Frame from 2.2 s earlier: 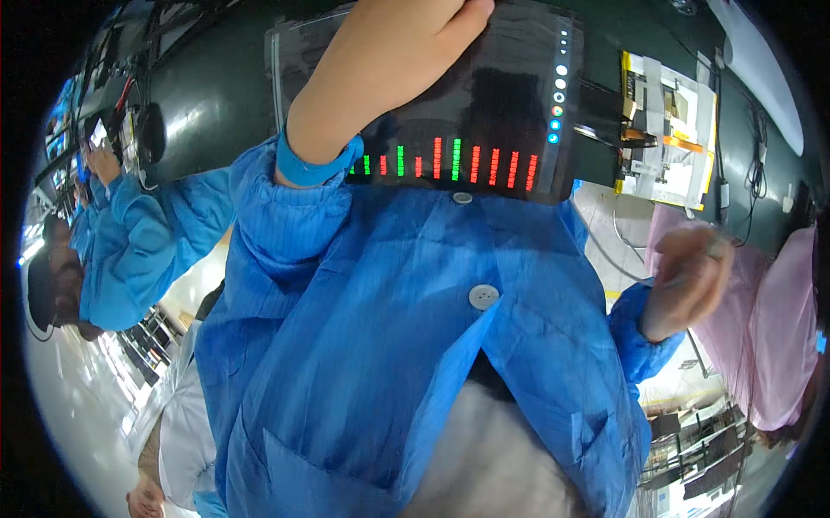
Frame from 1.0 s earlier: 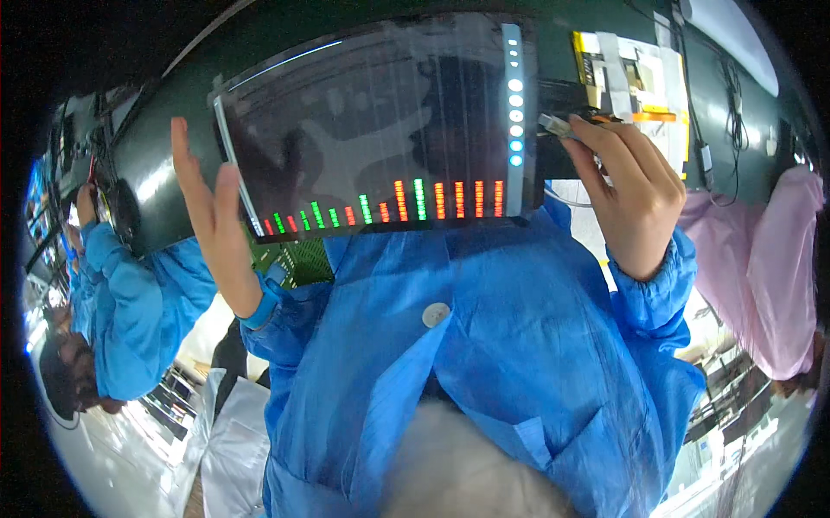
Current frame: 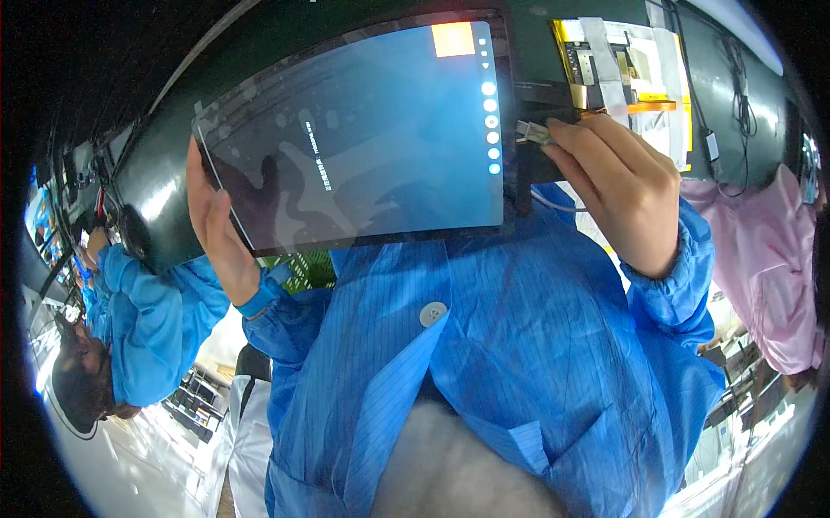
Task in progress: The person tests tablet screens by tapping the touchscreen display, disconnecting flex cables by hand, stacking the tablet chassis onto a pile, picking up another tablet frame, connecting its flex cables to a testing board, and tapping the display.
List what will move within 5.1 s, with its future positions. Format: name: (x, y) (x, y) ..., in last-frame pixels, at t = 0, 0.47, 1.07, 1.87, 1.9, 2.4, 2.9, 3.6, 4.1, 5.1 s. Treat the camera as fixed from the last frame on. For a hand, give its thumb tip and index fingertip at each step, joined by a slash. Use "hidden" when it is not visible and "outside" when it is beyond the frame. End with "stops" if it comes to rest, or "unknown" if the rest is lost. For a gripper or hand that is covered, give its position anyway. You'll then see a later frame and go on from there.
tablet screen assembly: (363, 136) (357, 142) (353, 145) (372, 150) (373, 151) (387, 155) (375, 152) (391, 156) (384, 162) (381, 160)
white USB cable: (534, 132) (523, 157) (517, 157) (517, 154) (517, 153) (560, 177) (552, 180) (555, 178) (551, 195) (551, 192)
left hand: (222, 185)/(205, 129) (202, 174)/(209, 113) (204, 148)/(201, 110) unknown
right hand: (555, 155)/(561, 134) (550, 178)/(547, 154) (542, 176)/(547, 160) (534, 169)/(550, 158) (533, 168)/(548, 158) (586, 195)/(587, 175) (594, 202)/(588, 185) (570, 201)/(582, 187) (567, 210)/(575, 197) (573, 208)/(578, 192)

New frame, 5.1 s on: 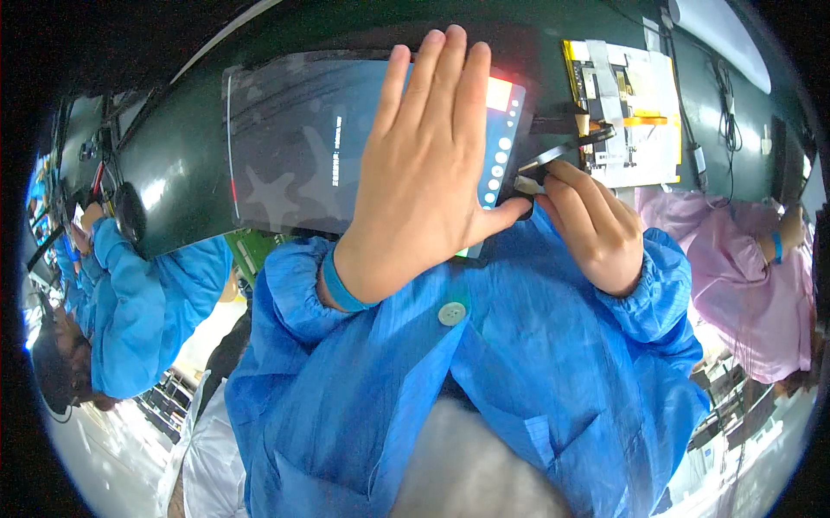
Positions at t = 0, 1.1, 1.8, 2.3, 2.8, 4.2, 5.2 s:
tablet screen assembly: (370, 149) (368, 146) (364, 128) (364, 128) (364, 128) (359, 138) (361, 122)
white USB cable: (528, 186) (538, 201) hidden hidden hidden hidden hidden
black cable with USB adapter: (700, 163) (700, 163) (700, 163) (636, 158) (547, 159) (521, 156) (481, 153)
left hand: (504, 193)/(490, 48) (491, 180)/(470, 55) (485, 226)/(509, 202) (350, 247)/(342, 208) (183, 152)/(177, 110) (208, 129)/(226, 64) (171, 155)/(153, 113)
right hand: (548, 202)/(553, 185) (554, 216)/(558, 203) (689, 169)/(695, 177) (700, 56)/(700, 57) (551, 177)/(563, 160) (552, 186)/(539, 162) outside

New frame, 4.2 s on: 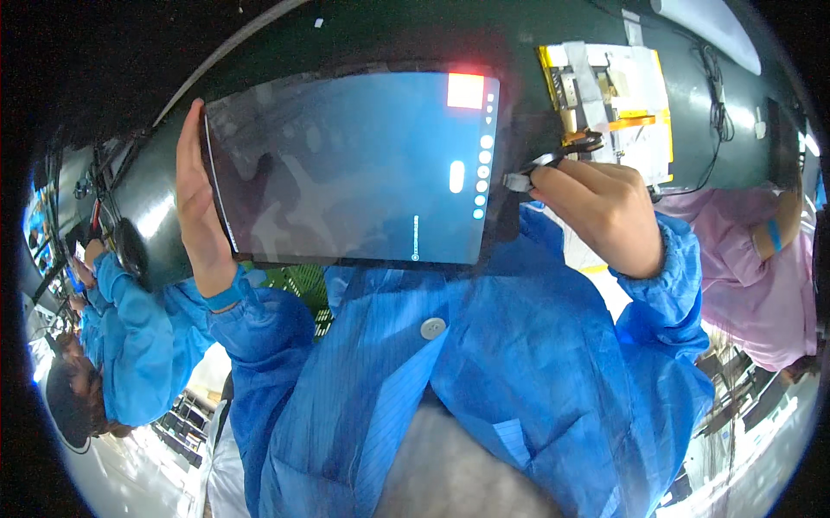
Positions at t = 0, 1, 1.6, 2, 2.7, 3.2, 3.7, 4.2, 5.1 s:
tablet screen assembly: (357, 168) (357, 152) (357, 152) (357, 152) (357, 152) (379, 156) (377, 159) (381, 155) (392, 162)
black cable with USB adapter: (521, 183) (483, 194) (483, 194) (483, 194) (537, 168) (564, 176) (560, 176) (571, 179) (584, 200)
left hand: (204, 175)/(213, 100) (169, 201)/(145, 157) (174, 198)/(153, 158) unknown
right hand: (553, 204)/(539, 182) outside outside outside (553, 182)/(570, 163) (569, 189)/(583, 180) (587, 200)/(583, 184) (585, 205)/(591, 189) (588, 207)/(588, 192)

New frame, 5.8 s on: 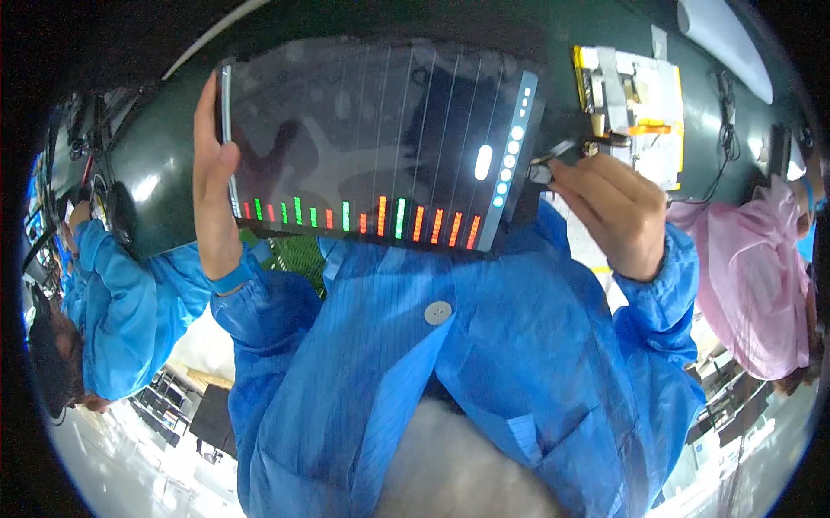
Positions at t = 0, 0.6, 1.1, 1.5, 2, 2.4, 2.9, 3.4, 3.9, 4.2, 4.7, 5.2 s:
tablet screen assembly: (376, 142) (393, 119) (393, 119) (393, 119) (375, 131) (370, 138) (389, 118) stops
black cable with USB adapter: (542, 172) (567, 166) (567, 166) (567, 166) (539, 173) (547, 190) hidden hidden hidden hidden hidden hidden
left hand: (228, 142)/(219, 79) (168, 130)/(186, 80) (162, 142)/(180, 89) (211, 133)/(187, 80) (523, 183)/(525, 54) (503, 186)/(529, 51) (456, 259)/(530, 207) (533, 225)/(570, 162) (626, 112)/(616, 101) (625, 118)/(617, 108) (579, 102)/(613, 85) (571, 102)/(609, 75)

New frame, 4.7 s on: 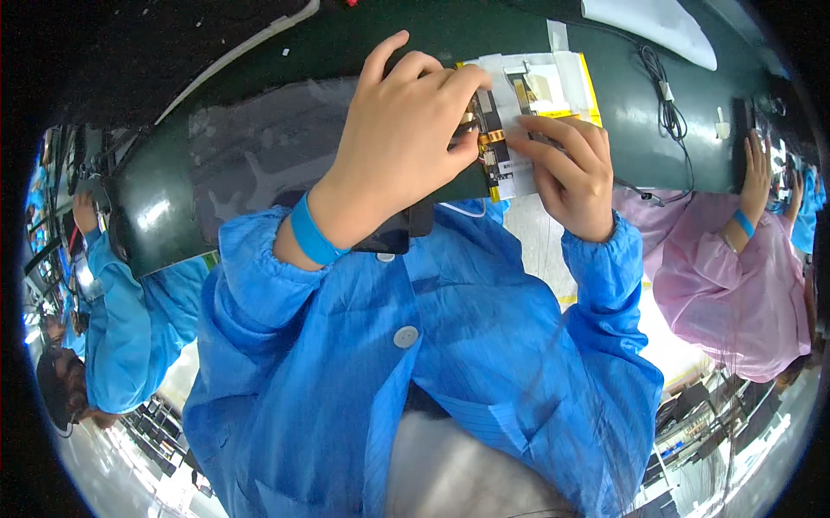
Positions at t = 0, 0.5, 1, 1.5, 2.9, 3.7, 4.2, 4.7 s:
tablet screen assembly: (318, 162) (318, 162) (299, 168) (217, 239) (308, 161) (299, 172) stops
red marker pen: outside outside outside outside outside (494, 275) (516, 294) (503, 291)
left hand: (459, 122)/(487, 97) (439, 124)/(465, 89) (314, 255)/(314, 189) (96, 304)/(72, 254) (187, 180)/(181, 146) (206, 172)/(189, 146) (206, 175)/(194, 146) (198, 208)/(201, 143)
right hand: (540, 166)/(518, 141) (547, 160)/(520, 133) (443, 230)/(414, 183) (503, 157)/(550, 61) unknown

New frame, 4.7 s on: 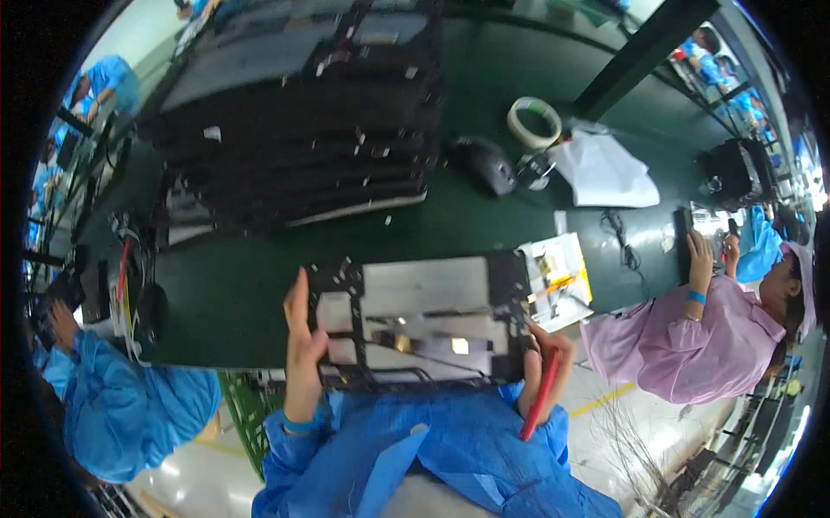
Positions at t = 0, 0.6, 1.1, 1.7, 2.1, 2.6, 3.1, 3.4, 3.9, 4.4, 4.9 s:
tablet screen assembly: (418, 321) (569, 48) (501, 47) (494, 61) hidden hidden hidden hidden hidden hidden hidden
tablet screen assembly: (292, 58) (292, 58) (292, 58) (289, 54) (288, 51) (286, 47) (225, 41) (325, 265) (389, 314) (402, 307) (394, 311)
red marker pen: (541, 392) (701, 52) (550, 50) (569, 152) (573, 132) (434, 196) stops
left hand: (325, 331)/(301, 271) (448, 283)/(455, 225) (295, 441)/(510, 379) outside unknown
right hand: (532, 352)/(547, 336) (654, 34)/(664, 25) (530, 46)/(542, 46) (544, 152)/(538, 134) (549, 124)/(552, 105) (501, 33)/(480, 30) (496, 0)/outside (630, 234)/(604, 140) (496, 285)/(504, 235) (446, 368)/(423, 343) (409, 351)/(394, 316)

